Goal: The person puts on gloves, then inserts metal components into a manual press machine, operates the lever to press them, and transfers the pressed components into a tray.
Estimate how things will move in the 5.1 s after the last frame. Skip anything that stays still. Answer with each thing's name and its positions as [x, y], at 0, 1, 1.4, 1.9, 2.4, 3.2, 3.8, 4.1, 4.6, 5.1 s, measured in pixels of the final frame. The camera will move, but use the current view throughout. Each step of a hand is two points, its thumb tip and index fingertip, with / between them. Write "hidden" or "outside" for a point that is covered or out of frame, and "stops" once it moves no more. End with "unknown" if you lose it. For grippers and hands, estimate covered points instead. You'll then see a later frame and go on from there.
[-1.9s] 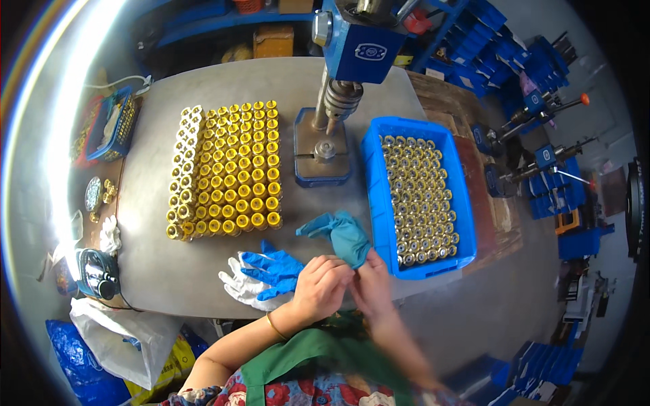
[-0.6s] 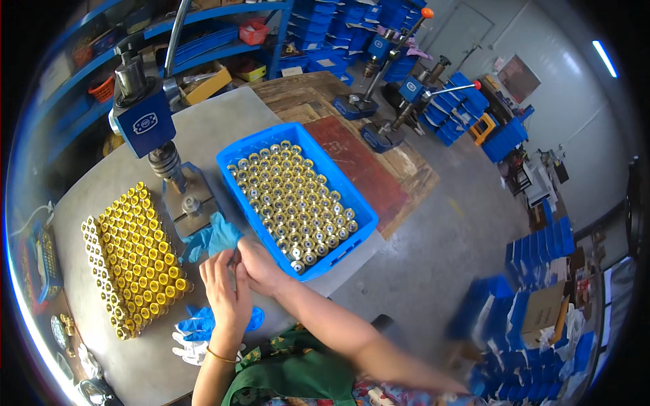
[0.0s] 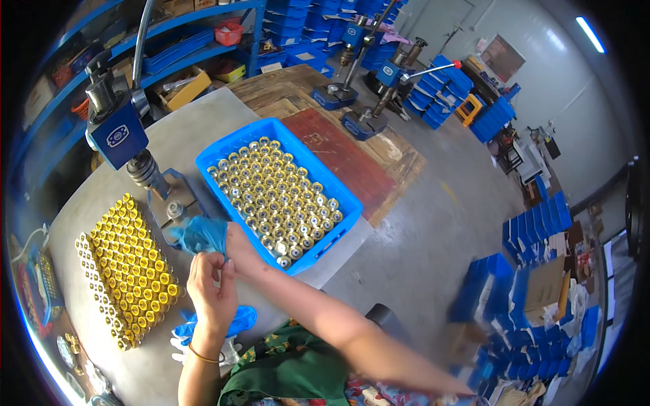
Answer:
teal rubber glove: [203, 235] [213, 196] [184, 213] [215, 179] [219, 180] hidden hidden hidden hidden hidden
blue rubber glove: [236, 321] [236, 321] [236, 321] [236, 321] [236, 321] [203, 330] [215, 275] [183, 234] [183, 227] [207, 213]
left hand: [225, 265]/[221, 266] [226, 239]/[220, 239] [262, 261]/[252, 263] [224, 220]/[212, 203] [251, 220]/[238, 206] [198, 349]/[191, 344] [218, 268]/[217, 264] [189, 246]/[198, 242] [208, 258]/[205, 244] [205, 237]/[213, 219]
right hand: [213, 235]/[208, 240] [197, 172]/[182, 183] [173, 161]/[151, 140] [191, 183]/[181, 147] [210, 184]/[187, 156] [251, 312]/[235, 311] [223, 244]/[218, 239] [215, 272]/[208, 262] [210, 260]/[199, 244] [214, 250]/[215, 240]

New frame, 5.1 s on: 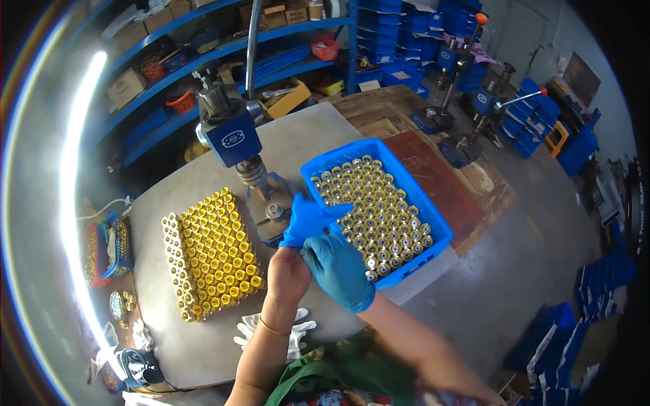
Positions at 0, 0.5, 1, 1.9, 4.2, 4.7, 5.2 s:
blue rubber glove: [310, 220] [298, 227] [310, 218] [313, 219] hidden hidden hidden
white cotton glove: [297, 331] [297, 331] [297, 331] [297, 331] [320, 292] [331, 274] [356, 229]
left hand: [299, 241]/[309, 226] [293, 233]/[299, 220] [278, 228]/[296, 218] [278, 184]/[302, 180] [330, 341]/[332, 319] [371, 326]/[376, 308] [327, 283]/[327, 276]
right hand: [306, 254]/[310, 245] [293, 261]/[292, 252] [286, 259]/[294, 258] [283, 271]/[282, 259] [334, 277]/[316, 265] [311, 256]/[289, 247] [325, 213]/[319, 179]

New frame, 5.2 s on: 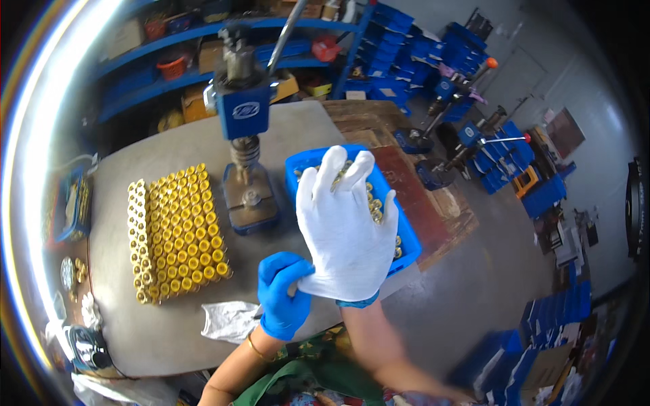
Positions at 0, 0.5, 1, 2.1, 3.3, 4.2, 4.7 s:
white cotton glove: [345, 228] [376, 229] [360, 217] hidden hidden hidden hidden
white cotton glove: [230, 320] [230, 320] [230, 320] [230, 320] [296, 258] [277, 228] [305, 218]
left hand: [306, 278]/[310, 271] [364, 307]/[354, 306] [330, 286]/[333, 277] [202, 309]/[197, 304] [297, 248]/[292, 231] [289, 219]/[292, 204] [302, 234]/[306, 219]
right hand: [321, 207]/[324, 172] [348, 215]/[330, 185] [320, 201]/[326, 167] [272, 290]/[270, 292] [303, 241]/[294, 252] [246, 291]/[250, 286] [295, 233]/[296, 227]

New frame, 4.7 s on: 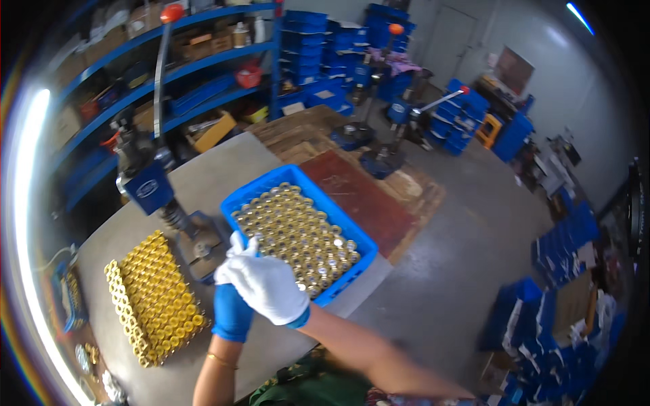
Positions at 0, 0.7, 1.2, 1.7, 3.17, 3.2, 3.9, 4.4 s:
white cotton glove: [236, 259] [220, 246] [242, 242] [238, 243] [243, 231] [239, 234] [225, 322] [312, 363]
left hand: [249, 271]/[249, 254] [240, 246]/[246, 234] [224, 239]/[237, 229] [221, 214]/[253, 200] [257, 223]/[265, 198] [258, 225]/[264, 197] [207, 270]/[286, 289] [390, 353]/[438, 323]
right hand: [232, 275]/[231, 269] [230, 278]/[229, 272] [224, 269]/[228, 265] [236, 278]/[239, 275] [219, 250]/[224, 247] [215, 267]/[218, 263] [233, 319]/[230, 316] [231, 331]/[240, 339]

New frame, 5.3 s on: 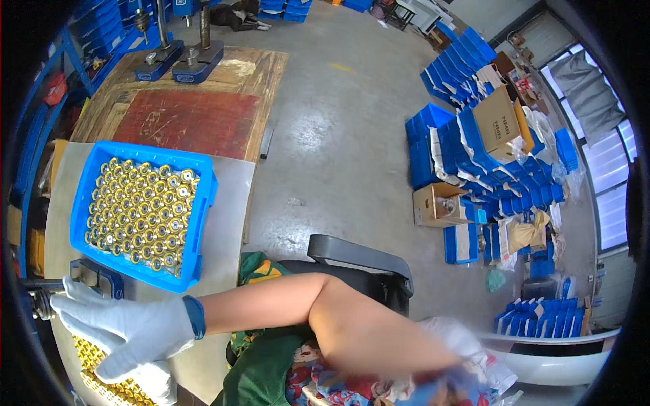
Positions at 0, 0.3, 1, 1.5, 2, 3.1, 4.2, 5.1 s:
brass and chrome metal component: hidden hidden hidden hidden [91, 237] [81, 309] [104, 326] [102, 321]
left hand: [127, 353]/[106, 336] [159, 335]/[133, 310] [223, 341]/[181, 288] [205, 387]/[140, 358] [168, 341]/[184, 341] [108, 315]/[92, 311] [132, 290]/[121, 293] [132, 291]/[119, 294]
right hand: [102, 371]/[68, 311] outside/[114, 378] [141, 404]/[142, 386] [155, 382]/[144, 374] [112, 228]/[114, 219] [105, 287]/[106, 273] unknown

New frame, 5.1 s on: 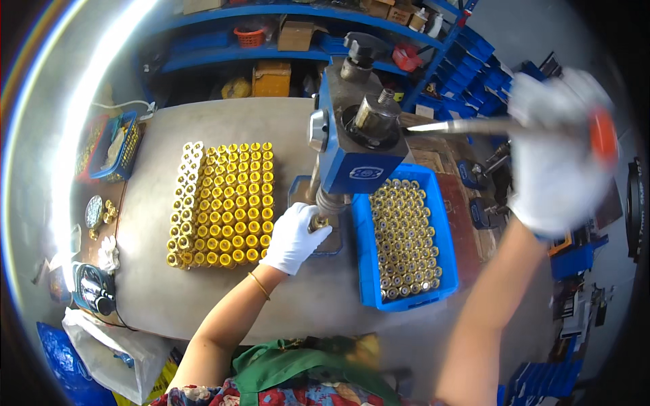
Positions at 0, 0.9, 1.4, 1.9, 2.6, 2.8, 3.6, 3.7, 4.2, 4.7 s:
press lever with orange knob: [503, 127] [465, 57] [465, 57] [460, 83] [456, 228] [463, 91] [444, 65] [444, 65] [444, 65] [475, 190]
brass and chrome metal component: [319, 221] [159, 255] [166, 255] stops
brass and chrome metal component: hidden hidden [314, 224] [308, 225] [315, 223] [305, 222] [200, 145] stops
left hand: [323, 232]/[313, 216] [184, 268]/[171, 256] [183, 272]/[173, 256] [319, 239]/[308, 212] [324, 232]/[313, 214] [315, 230]/[306, 215] [206, 152]/[199, 145] [207, 152]/[200, 144] [211, 155]/[201, 141] [326, 234]/[318, 218]
right hand: [587, 139]/[569, 121] [382, 185]/[385, 175] [320, 230]/[328, 229] [532, 68]/[487, 47] [463, 244]/[473, 199] [538, 92]/[489, 56] [356, 202]/[360, 199] [356, 205]/[359, 201] [318, 238]/[322, 228] [508, 177]/[539, 159]

